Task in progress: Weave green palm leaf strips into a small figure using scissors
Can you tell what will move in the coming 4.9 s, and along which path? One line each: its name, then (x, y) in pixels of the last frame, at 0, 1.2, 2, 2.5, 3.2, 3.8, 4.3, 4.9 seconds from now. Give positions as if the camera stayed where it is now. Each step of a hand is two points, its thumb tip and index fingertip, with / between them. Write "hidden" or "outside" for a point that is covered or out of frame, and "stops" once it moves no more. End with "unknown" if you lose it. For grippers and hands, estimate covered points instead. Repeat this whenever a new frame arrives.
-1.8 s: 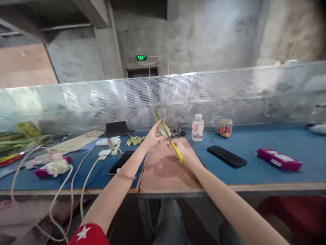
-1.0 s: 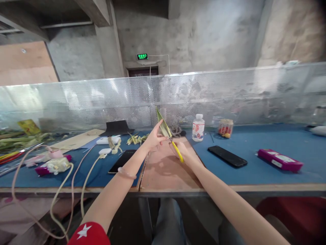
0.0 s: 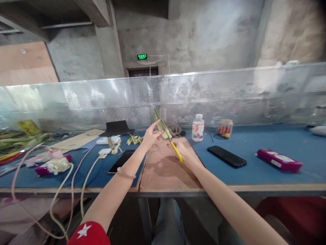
left hand: (163, 132)/(160, 120) (166, 133)/(162, 120) (167, 135)/(161, 118) (166, 136)/(161, 118) (168, 137)/(162, 118) (160, 128)/(160, 122) (161, 130)/(159, 120) (162, 131)/(160, 120)

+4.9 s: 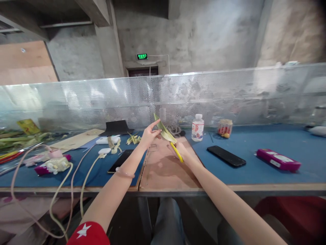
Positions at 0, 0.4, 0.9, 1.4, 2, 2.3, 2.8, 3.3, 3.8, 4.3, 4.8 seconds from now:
green palm leaf: (164, 131) (164, 132) (165, 133) (165, 133) (167, 134) (167, 133) (171, 131) stops
left hand: (162, 130)/(160, 120) (161, 131)/(159, 121) (162, 131)/(160, 121) (162, 131)/(160, 121) (164, 132)/(162, 121) (161, 129)/(158, 119) (161, 139)/(157, 120) (149, 123)/(159, 135) (149, 123)/(159, 123) (161, 129)/(170, 135) (162, 144)/(164, 143)

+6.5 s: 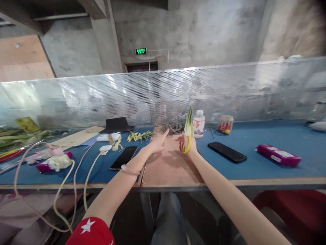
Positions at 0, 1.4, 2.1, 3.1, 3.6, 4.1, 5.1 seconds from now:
yellow-handled scissors: (188, 142) (186, 142) (185, 142) (177, 145) stops
green palm leaf: (189, 124) (185, 125) (184, 125) (170, 130) stops
left hand: (164, 147)/(168, 129) (167, 147)/(171, 141) (162, 144)/(171, 130) (166, 127)/(165, 127) (163, 129)/(157, 123) (162, 129)/(163, 119) (163, 128)/(160, 118)
right hand: (182, 133)/(180, 138) (179, 137)/(179, 140) (179, 138)/(179, 140) (175, 145)/(173, 143) (173, 144)/(172, 143) (174, 145)/(174, 145) (173, 143)/(169, 138)

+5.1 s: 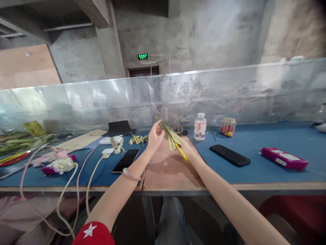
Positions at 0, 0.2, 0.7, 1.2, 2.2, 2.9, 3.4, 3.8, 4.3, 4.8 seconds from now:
left hand: (164, 131)/(161, 121) (164, 131)/(157, 119) (163, 129)/(162, 129) (163, 129)/(162, 129) (163, 129)/(163, 129) (162, 130)/(162, 131) (163, 129)/(162, 132) (164, 128)/(163, 133) stops

